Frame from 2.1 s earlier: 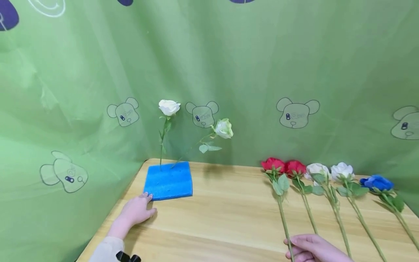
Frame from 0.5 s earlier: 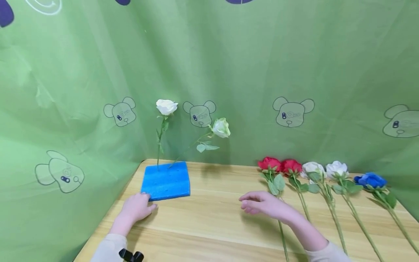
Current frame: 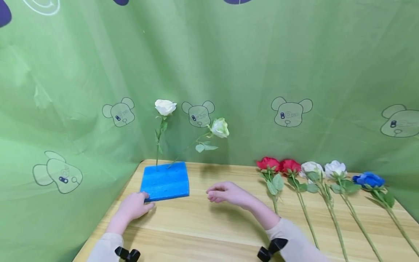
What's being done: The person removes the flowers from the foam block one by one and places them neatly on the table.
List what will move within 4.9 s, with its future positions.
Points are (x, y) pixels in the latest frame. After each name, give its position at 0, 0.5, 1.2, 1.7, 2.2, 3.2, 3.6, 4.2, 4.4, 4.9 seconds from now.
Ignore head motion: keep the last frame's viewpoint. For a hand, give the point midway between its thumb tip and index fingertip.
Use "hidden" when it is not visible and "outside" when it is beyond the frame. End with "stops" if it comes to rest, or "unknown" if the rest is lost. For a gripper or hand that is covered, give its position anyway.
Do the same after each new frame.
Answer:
pale green rose: (203, 135) (203, 135) (203, 135) (203, 135) (203, 135) (200, 141) (201, 142) (196, 142) (196, 142) (207, 150)
right hand: (218, 192) (193, 178) (184, 169) (183, 164) stops

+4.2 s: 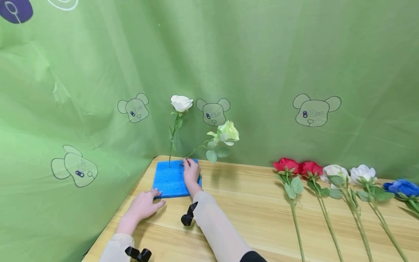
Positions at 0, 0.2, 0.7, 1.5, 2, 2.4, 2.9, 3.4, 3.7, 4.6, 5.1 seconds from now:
pale green rose: (210, 140) (210, 140) (221, 149) (221, 148) (222, 153) (229, 162) (244, 183) (256, 195) (254, 197) (269, 199) (268, 200)
right hand: (195, 158) (194, 158) (196, 159) (195, 168) (198, 181) (208, 197) (230, 219) (249, 230) (253, 228) (273, 232) (277, 231)

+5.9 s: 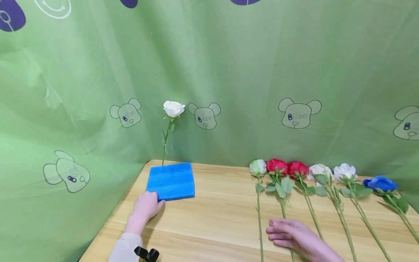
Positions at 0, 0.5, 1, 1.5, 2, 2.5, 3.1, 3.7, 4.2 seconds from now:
right hand: (281, 221) (275, 210) (248, 196) (221, 192) (200, 183) (187, 173) (176, 169) (173, 167) (173, 166)

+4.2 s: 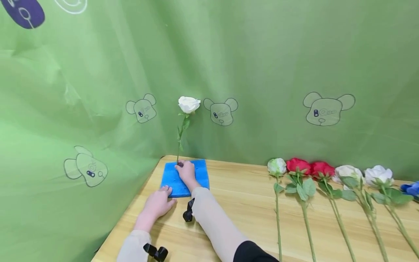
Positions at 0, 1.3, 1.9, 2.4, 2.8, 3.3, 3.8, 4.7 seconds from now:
white rose: (182, 129) (185, 130) (188, 131) (189, 132) (192, 136) (198, 142) (203, 151) (223, 169)
right hand: (187, 162) (189, 160) (188, 162) (188, 165) (189, 171) (193, 179) (195, 189) (213, 213)

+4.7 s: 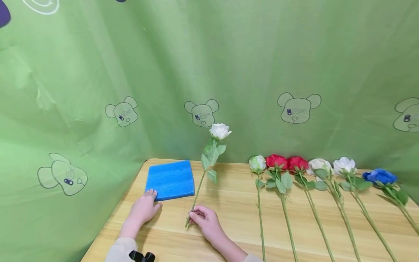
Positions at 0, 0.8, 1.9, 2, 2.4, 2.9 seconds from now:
white rose: (207, 168) (220, 180) (233, 192) (233, 192) (235, 193) hidden
right hand: (199, 212) (215, 223) (231, 221) stops

